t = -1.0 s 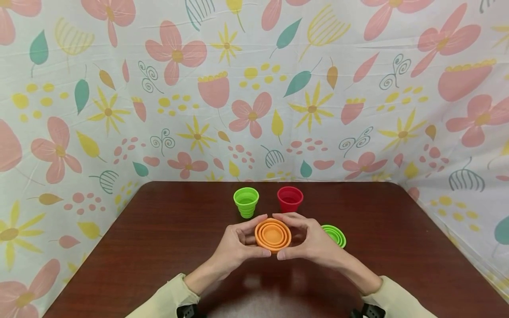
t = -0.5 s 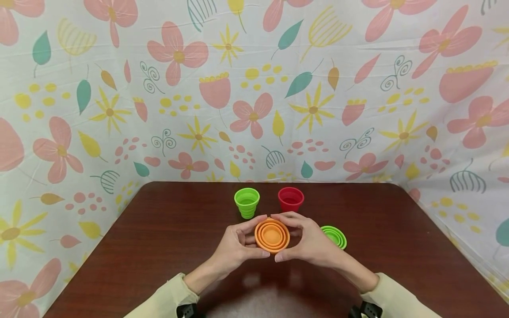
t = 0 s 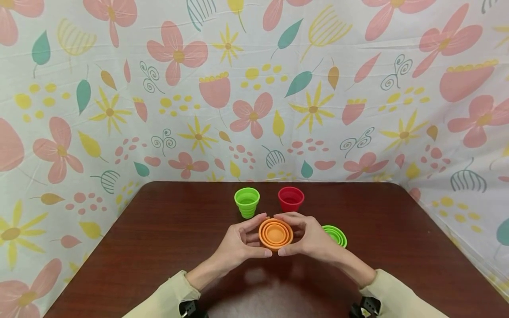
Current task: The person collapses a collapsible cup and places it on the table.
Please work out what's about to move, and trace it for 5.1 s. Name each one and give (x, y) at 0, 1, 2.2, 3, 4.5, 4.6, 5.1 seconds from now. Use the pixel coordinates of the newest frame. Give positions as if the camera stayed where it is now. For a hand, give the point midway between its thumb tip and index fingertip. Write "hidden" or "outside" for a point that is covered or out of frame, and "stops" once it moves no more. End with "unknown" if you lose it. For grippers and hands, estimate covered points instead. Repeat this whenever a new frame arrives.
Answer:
orange collapsible cup: (275, 234) (286, 236) stops
left hand: (278, 232) (282, 232) (281, 234) (280, 233) (272, 242) (268, 235) (249, 210)
right hand: (283, 232) (294, 234) (294, 238) (295, 238) (289, 241) (288, 238) (278, 215)

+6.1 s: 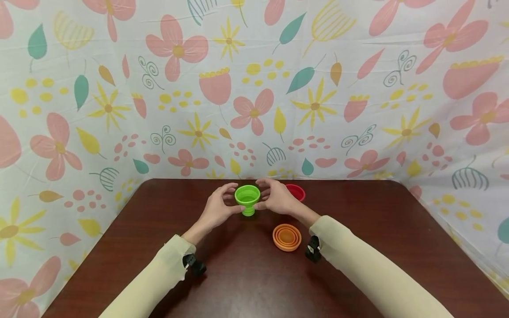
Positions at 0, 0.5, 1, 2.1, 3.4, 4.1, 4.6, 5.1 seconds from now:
green collapsible cup: (247, 200) (248, 201) (248, 204) (252, 208) (267, 218) (272, 227) (275, 232) (277, 236)
left hand: (250, 196) (250, 196) (250, 200) (255, 202) (269, 214) (274, 221) (276, 225) (277, 226)
right hand: (263, 194) (264, 197) (263, 200) (267, 204) (282, 216) (289, 222) (292, 226) (294, 226)

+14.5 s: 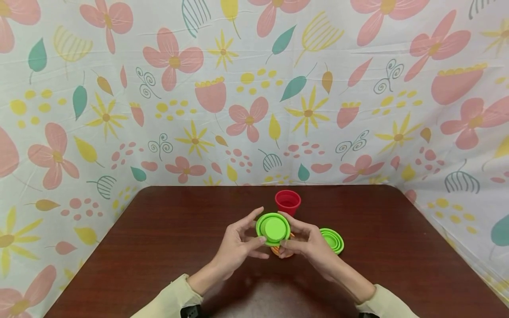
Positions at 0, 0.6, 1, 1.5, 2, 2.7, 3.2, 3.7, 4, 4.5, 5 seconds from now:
green collapsible cup: (273, 229) (272, 231) (273, 235) (273, 236) (272, 236) (272, 239) (271, 237) stops

